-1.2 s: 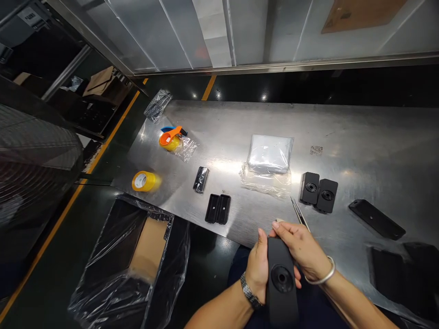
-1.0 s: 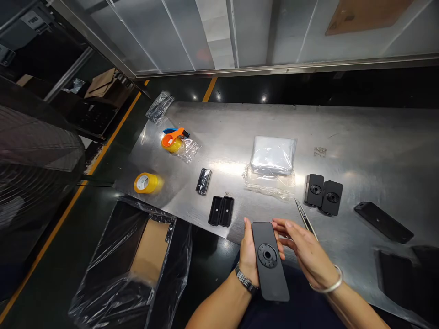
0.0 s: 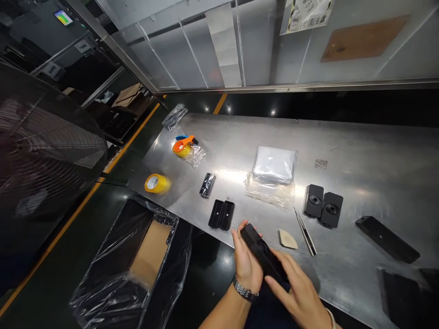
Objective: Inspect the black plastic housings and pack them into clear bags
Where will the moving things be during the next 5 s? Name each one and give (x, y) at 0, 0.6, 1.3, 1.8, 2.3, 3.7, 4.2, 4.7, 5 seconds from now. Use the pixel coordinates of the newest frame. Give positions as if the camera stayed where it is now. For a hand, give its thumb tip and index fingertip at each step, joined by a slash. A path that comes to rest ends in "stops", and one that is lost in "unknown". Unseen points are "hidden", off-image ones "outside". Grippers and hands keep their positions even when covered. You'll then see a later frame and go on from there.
black plastic housing: (264, 255) (266, 227) stops
clear plastic bag: hidden hidden (265, 191) (264, 191) (266, 194) (271, 215) (267, 211) (254, 206) (256, 210)
left hand: (237, 228)/(247, 222) (261, 213)/(261, 207) (257, 190)/(262, 184) (254, 191)/(256, 189) (266, 195)/(265, 198) (272, 211)/(274, 215) (262, 202)/(267, 204) (250, 203)/(250, 199) (245, 203)/(241, 199)
right hand: (272, 276)/(269, 250) (279, 219)/(275, 217) (266, 193)/(265, 187) (269, 201)/(269, 199) (268, 197)/(268, 196) (280, 208)/(278, 212) (283, 211)/(278, 210) (267, 216)/(262, 221) (259, 216)/(259, 221)

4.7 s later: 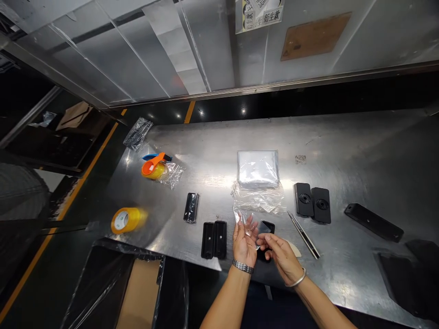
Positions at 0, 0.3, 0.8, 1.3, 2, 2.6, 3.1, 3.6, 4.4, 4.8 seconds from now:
black plastic housing: (265, 233) (265, 233) (265, 233) (265, 233) (265, 233) (287, 270) (278, 279) (275, 267) (272, 263) (270, 261)
clear plastic bag: (247, 224) (250, 226) (248, 223) (249, 230) (242, 244) (255, 234) (259, 232) (257, 229) (253, 226) (250, 226)
left hand: (241, 221)/(240, 214) (236, 223)/(231, 217) (246, 236)/(247, 237) (241, 241)/(244, 238) (228, 243)/(231, 235) (249, 248)/(254, 247) (262, 248)/(261, 246) (263, 245)/(261, 240) (253, 238)/(253, 239) (258, 238)/(259, 241)
right hand: (263, 236)/(259, 241) (254, 233)/(255, 239) (249, 234)/(247, 237) (247, 240)/(244, 243) (253, 253)/(254, 253) (296, 284)/(292, 270) (291, 293)/(284, 280) (287, 280)/(282, 269) (282, 274)/(277, 264) (282, 275)/(277, 262)

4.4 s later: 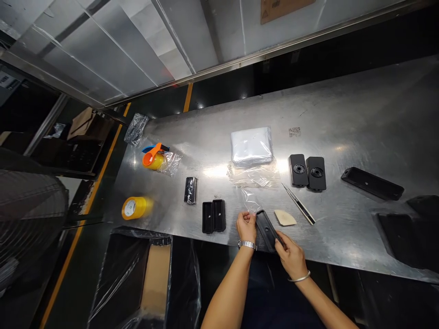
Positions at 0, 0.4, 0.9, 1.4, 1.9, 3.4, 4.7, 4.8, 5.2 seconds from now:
black plastic housing: (268, 231) (265, 228) (265, 227) (263, 227) (265, 225) (258, 223) (256, 222) (256, 221) (258, 226)
clear plastic bag: (250, 201) (245, 199) (241, 199) (239, 201) (239, 199) (235, 198) (240, 200) (241, 199) (249, 203)
left hand: (250, 211)/(250, 213) (253, 209)/(255, 213) (247, 209)/(252, 211) (245, 214)/(245, 210) (245, 209)/(247, 208) (243, 207)/(243, 209) (242, 202)/(243, 209) stops
right hand: (278, 239)/(273, 232) (276, 239)/(273, 230) (276, 236)/(272, 229) (269, 230)/(271, 228) (273, 229)/(273, 226) (267, 228)/(265, 220) (263, 225)/(261, 219) (265, 227)/(261, 219) (265, 236)/(262, 227)

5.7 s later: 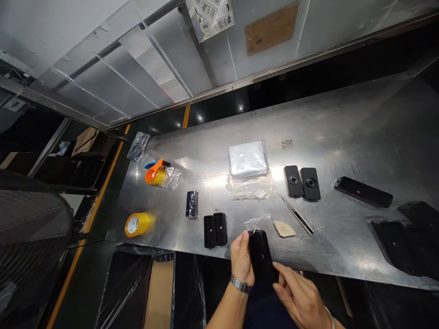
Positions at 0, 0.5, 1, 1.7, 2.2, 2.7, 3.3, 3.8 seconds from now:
black plastic housing: (261, 259) (278, 290) (281, 297) (287, 304) (272, 297) (267, 313) (239, 232) (236, 223)
clear plastic bag: (259, 237) (277, 268) (282, 273) (295, 285) (279, 277) (266, 302) (240, 231) (234, 223)
left hand: (249, 230)/(256, 237) (271, 265)/(287, 275) (274, 272)/(287, 281) (264, 290)/(274, 285) (256, 294)/(267, 293) outside (257, 268)/(260, 271) (239, 228)/(237, 225)
right hand: (278, 277)/(271, 262) (288, 271)/(280, 270) (295, 276)/(303, 289) outside (278, 307)/(277, 298) outside (261, 257)/(262, 263) (240, 227)/(237, 216)

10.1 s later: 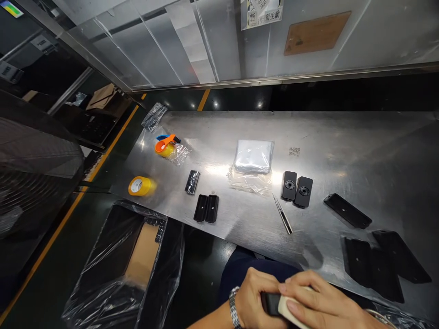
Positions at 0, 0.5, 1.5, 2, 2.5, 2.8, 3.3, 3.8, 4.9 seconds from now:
black plastic housing: (272, 304) (262, 296) (236, 255) (253, 242) (257, 274) (254, 277) (247, 281) (245, 279) (249, 281)
beige fan-shaped pad: (291, 312) (269, 290) (266, 221) stops
left hand: (293, 323)/(293, 312) (284, 314)/(287, 303) (231, 269)/(253, 251) (211, 235)/(226, 214) (238, 257)/(248, 238) (238, 262)/(246, 241) (225, 261)/(238, 244) (222, 249)/(244, 240) (220, 246)/(240, 235)
right hand: outside/(274, 296) (290, 310)/(264, 282) (273, 258)/(259, 230) (268, 264)/(272, 238) (261, 256)/(259, 247) (255, 258)/(249, 253) (249, 267)/(242, 257) (250, 284)/(236, 262) unknown

